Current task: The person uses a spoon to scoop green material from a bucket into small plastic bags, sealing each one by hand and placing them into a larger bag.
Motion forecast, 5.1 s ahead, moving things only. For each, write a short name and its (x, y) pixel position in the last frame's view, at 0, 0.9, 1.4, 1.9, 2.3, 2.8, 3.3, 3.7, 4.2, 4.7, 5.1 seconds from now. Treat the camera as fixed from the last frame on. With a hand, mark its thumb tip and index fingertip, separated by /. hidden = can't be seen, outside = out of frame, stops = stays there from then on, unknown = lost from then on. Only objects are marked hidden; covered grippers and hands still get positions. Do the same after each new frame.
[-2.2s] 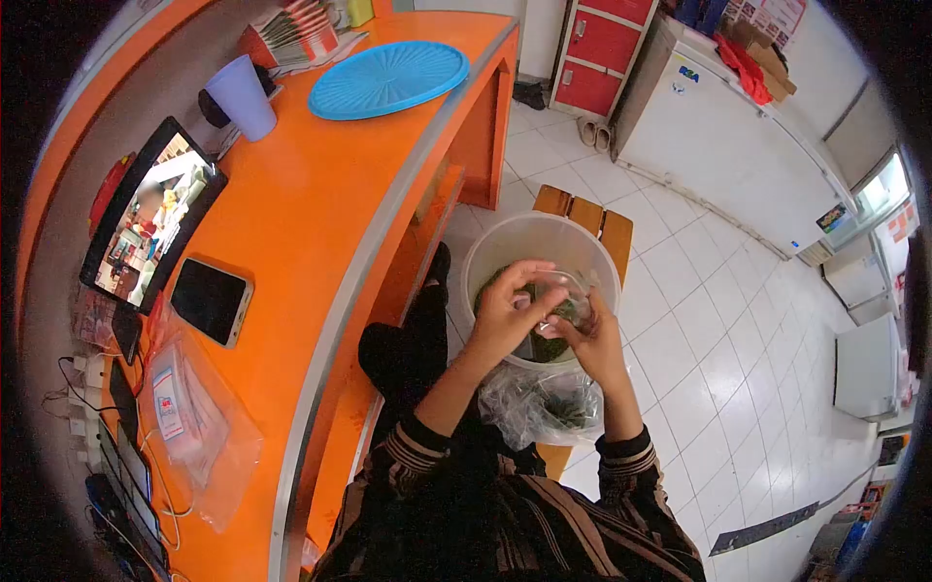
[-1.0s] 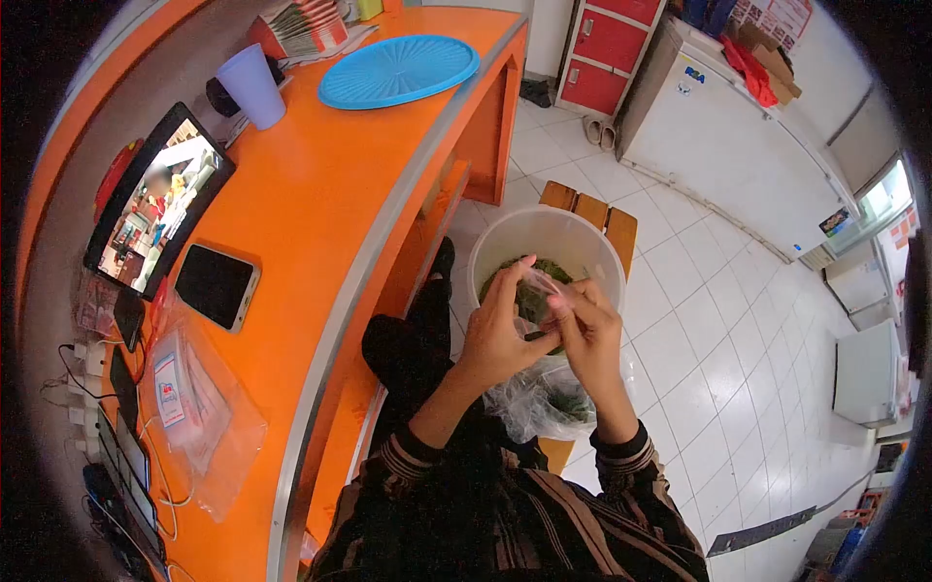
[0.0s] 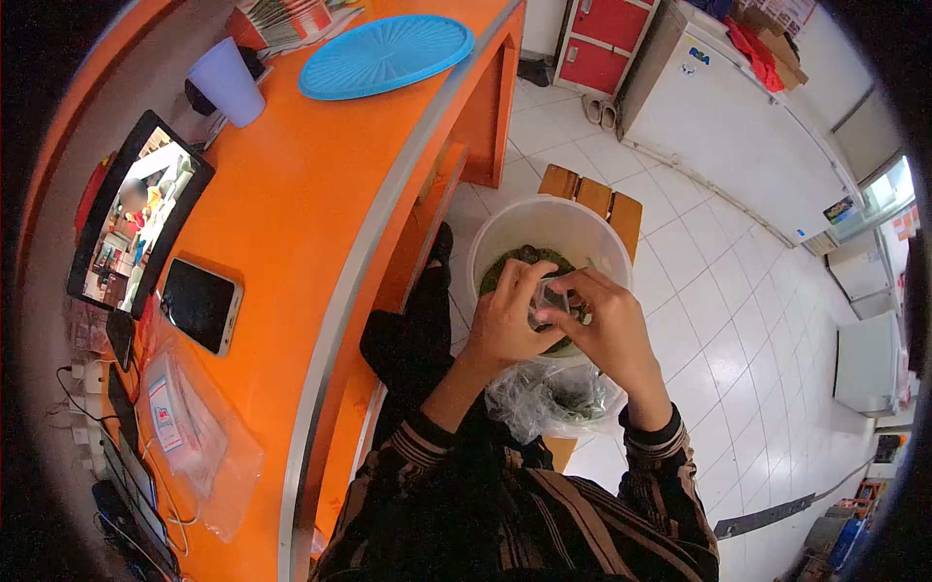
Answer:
black long-handled spoon: hidden hidden (512, 272) (599, 286) (661, 275) (676, 275) (678, 288) (644, 325) (588, 304) (578, 296) (654, 289)
small clear zip bag: (549, 303) (448, 312) (462, 317) (492, 306) (542, 293) (554, 294) (564, 287) (565, 281) (530, 284) (501, 295) (528, 285)
left hand: (560, 320)/(548, 264) (477, 324)/(436, 255) (482, 335)/(447, 267) (512, 327)/(480, 261) (562, 315)/(532, 249) (572, 318)/(544, 249) (582, 308)/(556, 245) (588, 301)/(560, 238) (527, 272)/(531, 238) (469, 257)/(504, 234) (549, 296)/(535, 265)
right hand: (553, 310)/(562, 291) (515, 302)/(512, 298) (517, 277)/(517, 266) (602, 277)/(597, 279) (690, 261)/(688, 258) (706, 266)/(703, 265) (705, 285)/(705, 284) (656, 333)/(674, 331) (584, 301)/(587, 292) (570, 302)/(571, 298) (690, 271)/(689, 265)

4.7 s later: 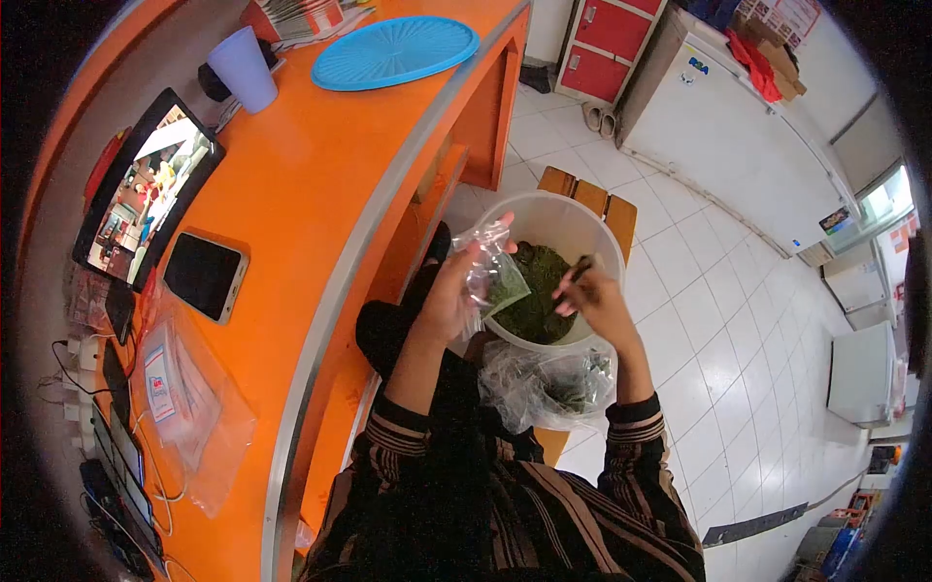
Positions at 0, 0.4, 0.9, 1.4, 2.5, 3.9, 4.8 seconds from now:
black long-handled spoon: (569, 282) (640, 269) (610, 305) (520, 247) (520, 247) (520, 247) (498, 236)
small clear zip bag: (495, 276) (521, 270) (549, 271) (549, 278) (604, 360) hidden hidden
small clear zip bag: hidden hidden hidden hidden hidden (524, 321) (460, 327)
left hand: (465, 238)/(499, 220) (541, 282)/(528, 252) (565, 281)/(548, 254) (557, 286)/(562, 244) (530, 311)/(526, 294) (520, 351)/(506, 348) (469, 332)/(464, 314)
right hand: (562, 292)/(563, 288) (678, 260)/(677, 255) (629, 332)/(644, 328) (554, 296)/(565, 279) (625, 350)/(626, 347) (541, 349)/(550, 339) (493, 242)/(498, 236)

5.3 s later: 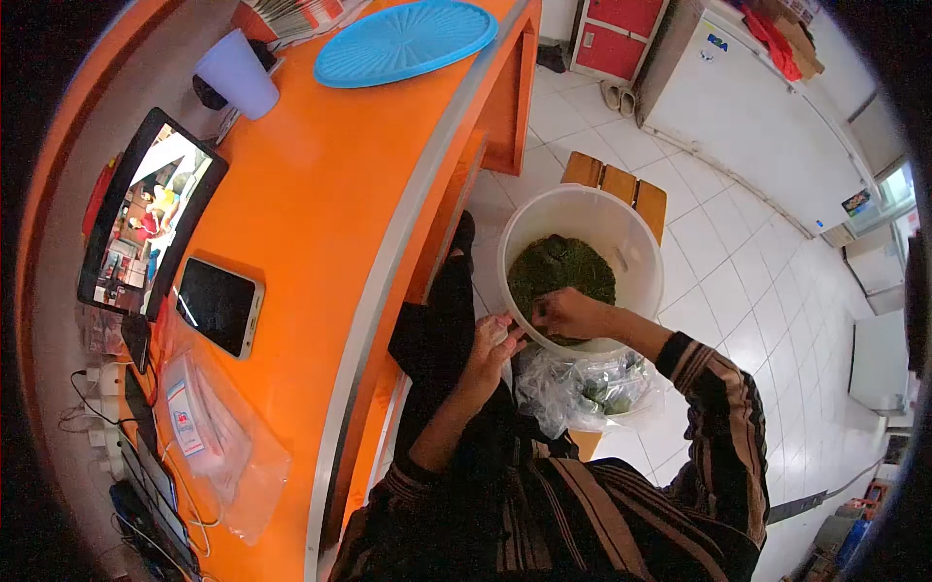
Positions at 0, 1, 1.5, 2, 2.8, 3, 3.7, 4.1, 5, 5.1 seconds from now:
black long-handled spoon: (543, 310) (679, 271) (704, 272) (707, 289) (707, 326) (684, 333) hidden hidden hidden hidden
small clear zip bag: (501, 335) (563, 305) (594, 290) (601, 283) (603, 274) (597, 276) (607, 274) (606, 289) (633, 348) (650, 358)
left hand: (515, 341)/(506, 319) (584, 326)/(563, 275) (609, 317)/(594, 264) (618, 309)/(602, 254) (625, 298)/(604, 247) (621, 294)/(598, 247) (601, 265)/(582, 244) (594, 273)/(601, 265) (638, 337)/(632, 331) (636, 342)/(633, 334)
right hand: (543, 324)/(549, 319) (708, 259)/(704, 256) (735, 260)/(732, 260) (731, 275)/(731, 273) (719, 318)/(734, 316) (686, 324)/(704, 322) (604, 293)/(614, 284) (618, 292)/(622, 286) (653, 336)/(654, 334) (674, 346)/(673, 344)

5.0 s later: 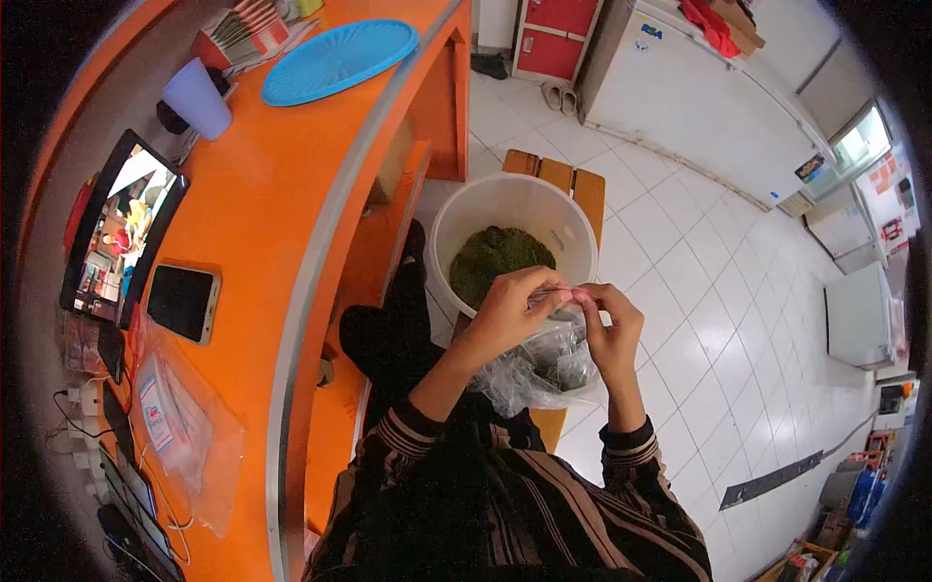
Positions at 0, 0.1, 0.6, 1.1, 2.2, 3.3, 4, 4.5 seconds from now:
small clear zip bag: (564, 308) (581, 315) hidden hidden hidden hidden hidden hidden
small clear zip bag: hidden hidden hidden hidden hidden hidden (589, 180) (541, 272)
stack of small clear zip bags: hidden hidden hidden hidden (151, 376) (325, 129) (550, 244) (502, 287)
labelled packet of zip bags: (157, 412) (157, 412) (157, 412) (157, 412) (150, 392) (155, 412) stops
left hand: (566, 296)/(560, 292) (563, 300)/(561, 294) (429, 343)/(414, 312) (235, 531)/(205, 519) (171, 401)/(115, 361) (291, 77)/(349, 69) (510, 193)/(543, 198) (489, 247)/(515, 235)
right hand: (583, 294)/(583, 293) (605, 301)/(605, 300) (593, 312)/(589, 302) (201, 404)/(183, 399) (152, 370)/(154, 361) (316, 69)/(324, 59) (624, 163)/(608, 165) (537, 307)/(542, 296)

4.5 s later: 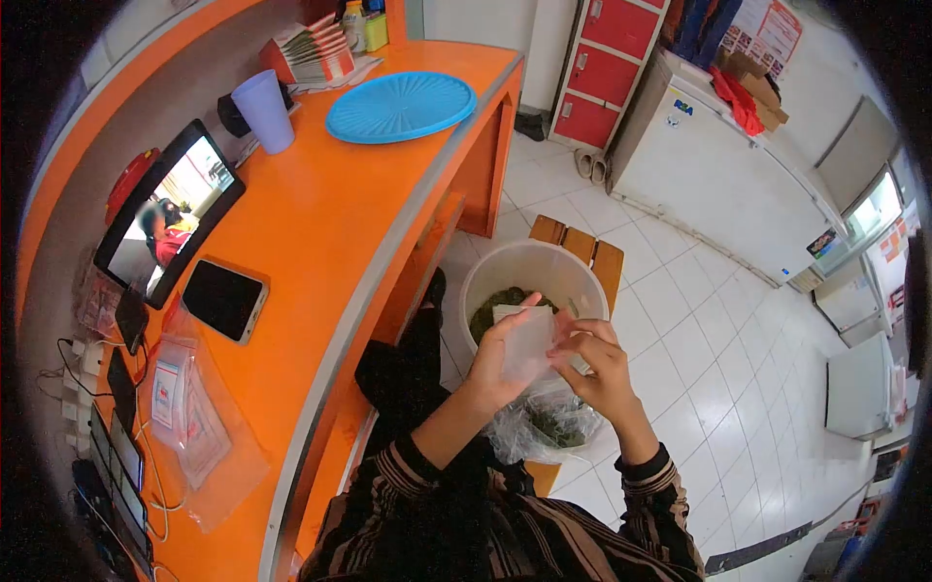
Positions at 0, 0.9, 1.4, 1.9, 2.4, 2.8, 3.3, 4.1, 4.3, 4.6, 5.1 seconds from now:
black long-handled spoon: hidden hidden hidden hidden hidden hidden hidden (501, 298) (511, 308) (511, 329) (524, 329)
small clear zip bag: (561, 335) (518, 324) (526, 333) (529, 380) (519, 346) (517, 342) hidden hidden hidden hidden hidden
small clear zip bag: hidden hidden hidden hidden hidden hidden (460, 345) (462, 376) (467, 378) (471, 383) (473, 383)
stack of small clear zip bags: (524, 343) (499, 373) (512, 374) (514, 390) (452, 370) (461, 357) (453, 360) (446, 387) (450, 389) (455, 396) (457, 395)
left hand: (518, 308)/(541, 299) (528, 364)/(521, 359) (511, 369)/(506, 361) (539, 394)/(536, 351) (474, 344)/(482, 346) (492, 346)/(480, 335) (474, 356)/(462, 322) (472, 392)/(471, 365) (478, 394)/(477, 368) (482, 399)/(482, 373) (483, 398)/(485, 373)
right hand: (552, 364)/(559, 355) (529, 370)/(539, 352) (545, 364)/(554, 350) (531, 371)/(543, 336) (521, 352)/(538, 308) (532, 351)/(546, 308) (536, 308)/(537, 292) (519, 312)/(518, 304) (511, 319)/(511, 311) (499, 344)/(505, 336) (509, 338)/(528, 342)

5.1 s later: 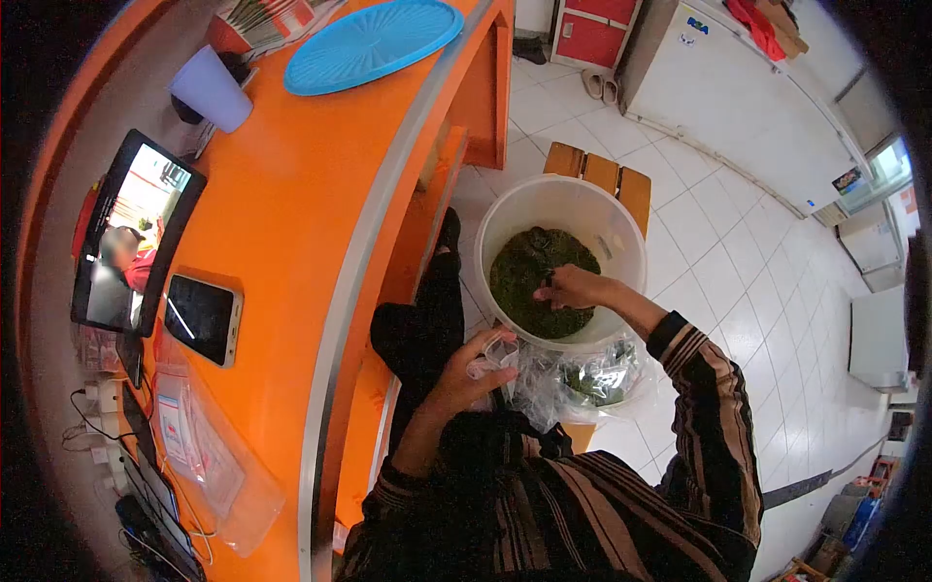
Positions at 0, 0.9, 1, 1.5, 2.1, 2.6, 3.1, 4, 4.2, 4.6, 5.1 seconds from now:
black long-handled spoon: (550, 279) (651, 236) (654, 236) (654, 276) hidden hidden hidden (560, 291) stops
small clear zip bag: (498, 354) (539, 286) (548, 279) (582, 260) (558, 266) (576, 270) (588, 301) (609, 374) hidden hidden hidden
stack of small clear zip bags: (481, 370) (526, 306) (535, 299) (572, 280) (545, 279) (533, 288) (550, 319) (477, 344) (518, 359) (533, 361) (528, 372)
left hand: (510, 371)/(510, 340) (558, 314)/(537, 257) (568, 308)/(546, 251) (597, 281)/(579, 234) (581, 277)/(556, 239) (557, 261)/(560, 262) (575, 308)/(568, 300) (467, 314)/(469, 311) (511, 335)/(518, 315) (506, 324)/(523, 303) (557, 356)/(555, 356)
right hand: (535, 292)/(556, 294) (675, 217)/(668, 216) (679, 218)/(672, 217) (645, 270)/(651, 267) (573, 286)/(587, 262) (586, 280)/(590, 267) (616, 289)/(611, 287) (630, 353)/(629, 345) (561, 348)/(573, 322) (560, 341)/(571, 314) (590, 353)/(595, 327)

